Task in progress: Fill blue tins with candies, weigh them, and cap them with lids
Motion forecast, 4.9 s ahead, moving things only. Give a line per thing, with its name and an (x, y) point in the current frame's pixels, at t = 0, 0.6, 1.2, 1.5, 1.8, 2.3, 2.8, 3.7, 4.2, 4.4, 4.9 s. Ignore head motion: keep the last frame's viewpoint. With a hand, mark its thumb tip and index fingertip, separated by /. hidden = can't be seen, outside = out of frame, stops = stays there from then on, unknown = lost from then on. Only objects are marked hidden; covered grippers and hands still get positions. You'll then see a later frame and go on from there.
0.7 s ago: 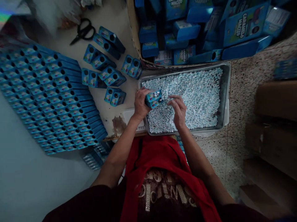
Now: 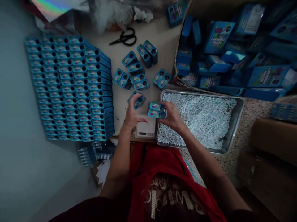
pair of blue candy tins: (157, 110) (148, 92) stops
pair of blue candy tins: (137, 100) (131, 90) (133, 88) stops
pair of blue candy tins: hidden hidden hidden (206, 57) (189, 87) (167, 109) (177, 118) (186, 121) (183, 117) (181, 115) (168, 120)
left hand: (153, 122)/(140, 96) (139, 95)/(127, 88) (215, 41)/(203, 31) (201, 56)/(189, 43) (185, 84)/(181, 78) (172, 116)/(164, 106) (175, 125)/(174, 113) (190, 130)/(189, 117) (189, 126)/(187, 111) (186, 124)/(181, 108) (171, 127)/(167, 114)
right hand: (158, 117)/(158, 104) (148, 105)/(150, 91) (221, 49)/(235, 47) (218, 74)/(225, 63) (194, 101)/(199, 92) (189, 119)/(186, 116) (189, 111)/(190, 105) (244, 130)/(222, 126) (224, 126)/(206, 128) (216, 132)/(198, 130) (174, 111)/(177, 106)

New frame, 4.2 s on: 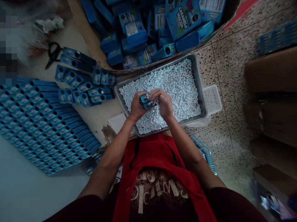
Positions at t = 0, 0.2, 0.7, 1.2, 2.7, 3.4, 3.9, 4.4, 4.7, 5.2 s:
pair of blue candy tins: (147, 101) (142, 101) (136, 111) (140, 106) (138, 107) (146, 107) (117, 110) (88, 113) stops
pair of blue candy tins: hidden hidden hidden hidden hidden hidden hidden (138, 36) (142, 49) (133, 69)
left hand: (156, 107)/(146, 94) (150, 107)/(139, 94) (142, 117)/(132, 106) (143, 113)/(135, 101) (142, 117)/(135, 101) (148, 117)/(142, 100) unknown
right hand: (160, 94)/(152, 103) (159, 103)/(149, 109) (135, 100)/(139, 94) (160, 86)/(155, 95) (162, 88)/(155, 95) (166, 104)/(167, 107) (156, 83)/(160, 78) (135, 28)/(144, 27) (144, 54)/(154, 42) (147, 87)/(157, 75)

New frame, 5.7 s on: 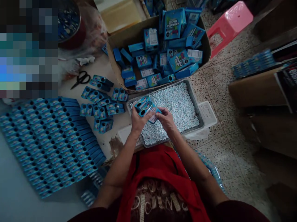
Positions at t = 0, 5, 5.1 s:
pair of blue candy tins: (145, 107) (155, 114) (153, 113)
left hand: (152, 111)/(142, 105) (161, 121)/(153, 108) (158, 119)/(150, 108)

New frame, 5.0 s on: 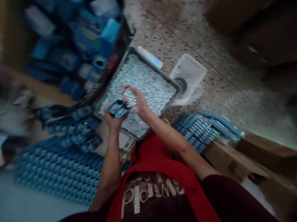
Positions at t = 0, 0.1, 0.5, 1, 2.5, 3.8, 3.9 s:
pair of blue candy tins: (118, 109) (118, 109) (115, 112) (115, 112) (122, 107) (122, 116) (121, 118)
left hand: (129, 112)/(112, 106) (128, 112)/(112, 106) (123, 115)/(108, 109) (126, 116)/(111, 109) (130, 111)/(120, 100) (129, 117)/(117, 111) (128, 119)/(117, 112)

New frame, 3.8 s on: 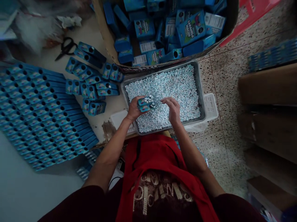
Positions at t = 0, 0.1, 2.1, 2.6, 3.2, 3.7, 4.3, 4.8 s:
pair of blue candy tins: (145, 105) (143, 106) (105, 99) stops
pair of blue candy tins: hidden hidden hidden (119, 38) (140, 94) (139, 105) (153, 103) (152, 103)
left hand: (149, 110)/(144, 98) (147, 111)/(143, 99) (117, 110)/(102, 108) (100, 103)/(93, 100) (150, 107)/(135, 92) (146, 110)/(135, 102) (153, 108)/(150, 100) (158, 111)/(152, 97)
right hand: (166, 100)/(163, 105) (165, 104)/(165, 106) (128, 34)/(133, 42) (113, 43)/(124, 34) (138, 110)/(142, 81) (145, 116)/(145, 104) (159, 101)/(159, 95) (179, 87)/(174, 88)

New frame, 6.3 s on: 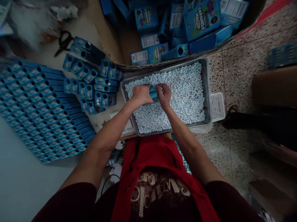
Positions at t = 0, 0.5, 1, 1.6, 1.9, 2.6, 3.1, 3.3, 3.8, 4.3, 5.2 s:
pair of blue candy tins: (154, 93) (153, 109) (151, 104) (155, 111) (151, 112) (143, 106) (143, 101) (147, 102) (135, 114) (94, 121) (92, 116)
left hand: (150, 101)/(150, 91) (158, 115)/(152, 100) (156, 110)/(151, 98) (158, 122)/(153, 103) (154, 118)/(148, 102) (139, 112)/(140, 101) (144, 108)/(143, 95) (152, 109)/(148, 96) (143, 116)/(129, 108) (104, 118)/(90, 120) (114, 128)/(114, 125)
right hand: (156, 84)/(156, 87) (181, 86)/(175, 90) (172, 88)/(164, 101) (153, 118)/(154, 102) (151, 114)/(150, 103) (150, 89)/(155, 91) (169, 88)/(164, 98) (168, 99)/(167, 103) (165, 108)/(163, 98) (125, 108)/(122, 102) (132, 133)/(130, 132)

